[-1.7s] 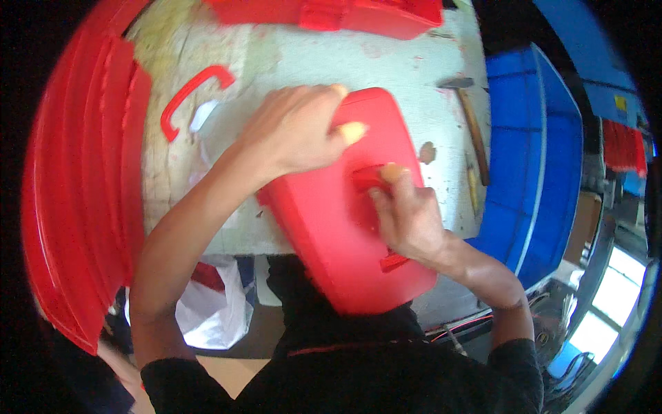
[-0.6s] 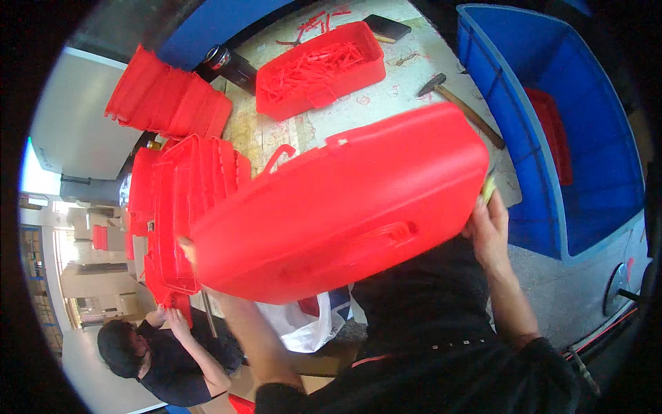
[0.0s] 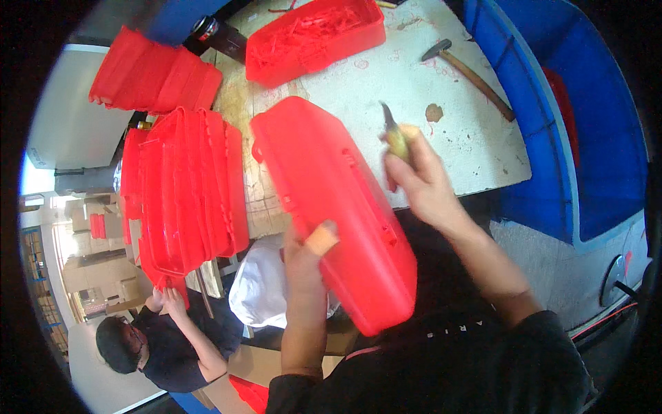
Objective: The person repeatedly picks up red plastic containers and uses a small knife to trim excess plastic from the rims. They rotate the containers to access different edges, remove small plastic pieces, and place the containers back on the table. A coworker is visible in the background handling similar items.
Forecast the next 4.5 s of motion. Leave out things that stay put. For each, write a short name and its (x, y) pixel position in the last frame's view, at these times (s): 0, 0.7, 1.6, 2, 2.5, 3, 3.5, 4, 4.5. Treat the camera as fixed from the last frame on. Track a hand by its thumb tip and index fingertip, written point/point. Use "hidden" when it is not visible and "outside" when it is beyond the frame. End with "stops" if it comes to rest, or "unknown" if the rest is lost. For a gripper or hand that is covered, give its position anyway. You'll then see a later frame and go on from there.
red plastic toolbox lid: (333, 212) (340, 222) (335, 215) (116, 178) (152, 197) (153, 197) (149, 193) stops
red plastic toolbox lid: (562, 114) (562, 114) (562, 114) (562, 114) (562, 114) (562, 114) (555, 103) hidden (264, 196)
small knife with yellow handle: (395, 140) (393, 212) (401, 212) (407, 150) (427, 138) stops
left hand: (333, 230)/(321, 197) (333, 275)/(322, 232) (335, 275)/(338, 238) (107, 255)/(96, 212) (176, 187)/(170, 182) (164, 200)/(161, 200) (287, 152)/(285, 134) (397, 65)/(414, 40) (282, 253)/(274, 225)
right hand: (389, 155)/(381, 147) (402, 215)/(408, 222) (395, 235)/(405, 208) (421, 166)/(415, 141) (566, 188)/(560, 168) (555, 109)/(554, 100) (530, 132)/(532, 127) unknown

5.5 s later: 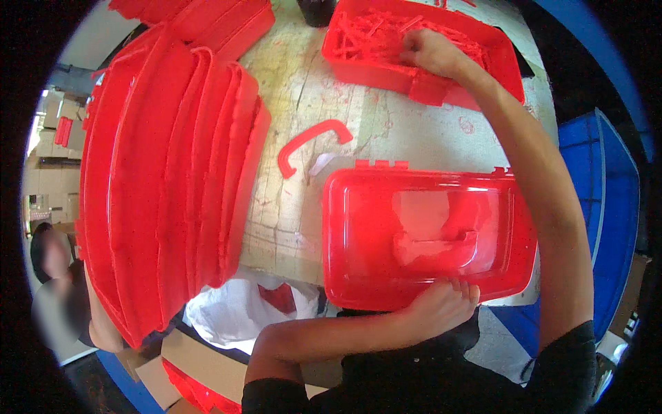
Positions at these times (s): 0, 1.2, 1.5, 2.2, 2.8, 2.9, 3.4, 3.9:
red plastic toolbox lid: (429, 238) (478, 262) (438, 235) (430, 290) stops
small red plastic strips: hidden (522, 298) (536, 298) hidden hidden hidden hidden hidden
left hand: (456, 298)/(460, 287) (521, 302)/(528, 299) (508, 213)/(514, 204) (438, 200)/(434, 176) (454, 208)/(437, 189) (452, 209)/(436, 189) (452, 206)/(438, 189) (448, 202)/(441, 192)
right hand: (401, 58)/(406, 51) (510, 307)/(516, 290) (532, 305)/(524, 301) (475, 207)/(485, 211) (470, 206)/(482, 212) (472, 209)/(483, 215) (476, 213)/(482, 212) (475, 205)/(480, 207)

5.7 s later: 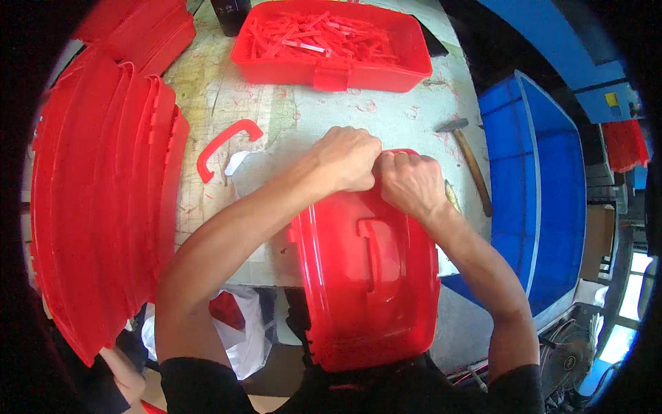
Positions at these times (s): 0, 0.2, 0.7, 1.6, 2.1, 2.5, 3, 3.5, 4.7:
red plastic toolbox lid: (370, 261) (364, 263) (361, 265) (360, 264) (365, 261) (363, 262) (368, 253) (367, 263) (357, 272)
small red plastic strips: hidden hidden hidden hidden hidden hidden hidden (486, 196) (456, 310)
left hand: (359, 168)/(356, 162) (360, 178)/(357, 161) (361, 180)/(348, 163) (354, 167)/(343, 159) (354, 162)/(346, 157) (389, 173)/(377, 166) (370, 170)/(364, 145) (335, 165)/(353, 152) (433, 266)/(439, 251)
right hand: (389, 168)/(396, 169) (390, 178)/(395, 178) (383, 174)/(393, 177) (384, 170)/(388, 169) (383, 166)/(388, 168) (409, 96)/(410, 94) (400, 39)/(405, 45) (501, 200)/(485, 193) (462, 315)/(453, 307)

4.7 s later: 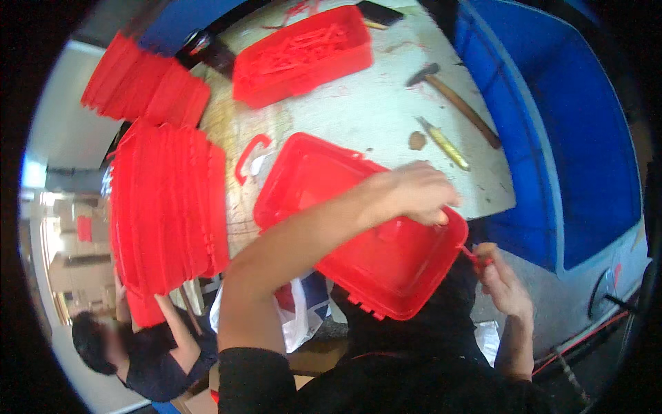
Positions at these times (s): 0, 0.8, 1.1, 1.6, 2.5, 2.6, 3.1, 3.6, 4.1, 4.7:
red plastic toolbox lid: (360, 228) (352, 229) (361, 231) (370, 228) (372, 233) (372, 232) (375, 232) (379, 229) (381, 228) (369, 228)
small red plastic strips: (476, 259) (414, 179) (400, 175) (366, 156) hidden hidden hidden hidden hidden hidden
left hand: (439, 212)/(444, 196) (297, 177)/(286, 146) (314, 168)/(305, 138) (334, 144)/(338, 131) (344, 164)/(335, 154) (343, 161)/(334, 154) (338, 158)/(330, 154) (335, 153)/(329, 150) (334, 151)/(330, 149) (337, 152)/(336, 146)
right hand: (481, 263)/(476, 258) (414, 178)/(407, 191) (396, 185)/(408, 189) (367, 149)/(381, 153) (351, 156)/(365, 155) (352, 156)/(368, 156) (359, 154)/(367, 157) (361, 150)/(368, 150) (357, 150)/(367, 151) (357, 140)/(362, 135)

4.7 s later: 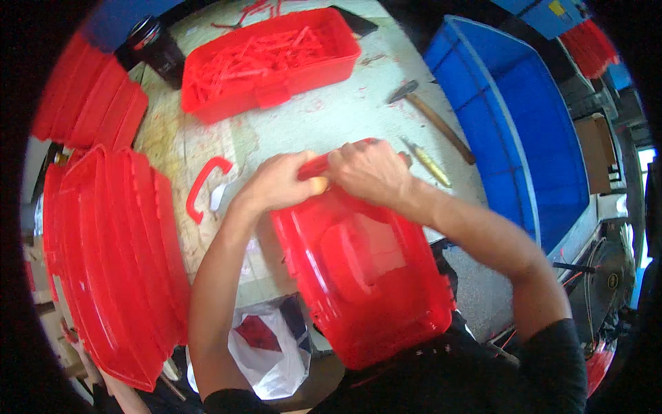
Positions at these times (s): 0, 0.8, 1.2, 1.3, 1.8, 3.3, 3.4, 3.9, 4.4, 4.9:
red plastic toolbox lid: (362, 257) (347, 198) (350, 213) (353, 213) (353, 214) (340, 227) (341, 227) (339, 224) (307, 240) (384, 200)
small knife with yellow handle: (428, 164) (451, 199) (428, 182) (421, 183) (424, 184) (443, 186) (444, 194) (453, 184) (460, 233) (466, 211)
left hand: (322, 177)/(314, 169) (267, 179)/(252, 165) (373, 147)/(348, 136) (373, 148)/(347, 140) (372, 147)/(347, 142) (383, 138)/(361, 138) (382, 137)/(361, 138) (374, 136)/(357, 136) (216, 225)/(220, 223) (232, 265)/(260, 279)
right hand: (345, 163)/(348, 157) (453, 200)/(445, 207) (430, 176)/(421, 194) (424, 177)/(417, 197) (426, 181)/(419, 201) (448, 188)/(454, 195) (451, 195)/(457, 202) (454, 194)/(458, 196) (460, 235)/(453, 236) (455, 213)/(456, 201)

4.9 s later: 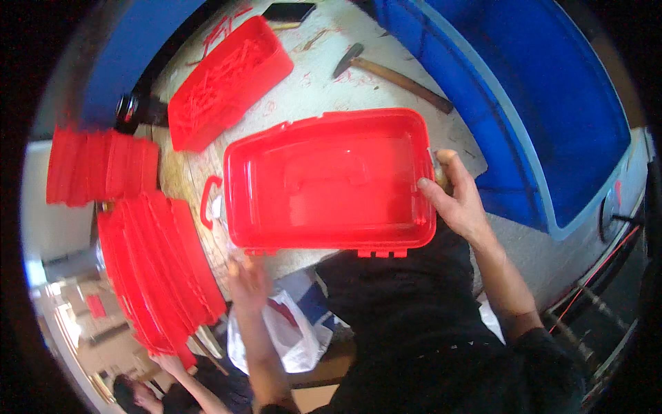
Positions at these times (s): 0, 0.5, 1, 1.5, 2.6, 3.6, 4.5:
red plastic toolbox lid: (329, 182) (299, 217) stops
small knife with yellow handle: (440, 174) (405, 187) (374, 172) (392, 201) (385, 151) (385, 166) (395, 175)
left hand: (233, 257)/(258, 266) (314, 160)/(291, 145) (312, 160)/(291, 159) (313, 155)/(292, 154) (313, 146)/(301, 148) stops
right hand: (426, 178)/(431, 162) (395, 172)/(391, 180) (376, 166)/(378, 187) (393, 200)/(395, 221) (392, 150)/(407, 156) (394, 169)/(408, 172) (395, 179)/(414, 183)

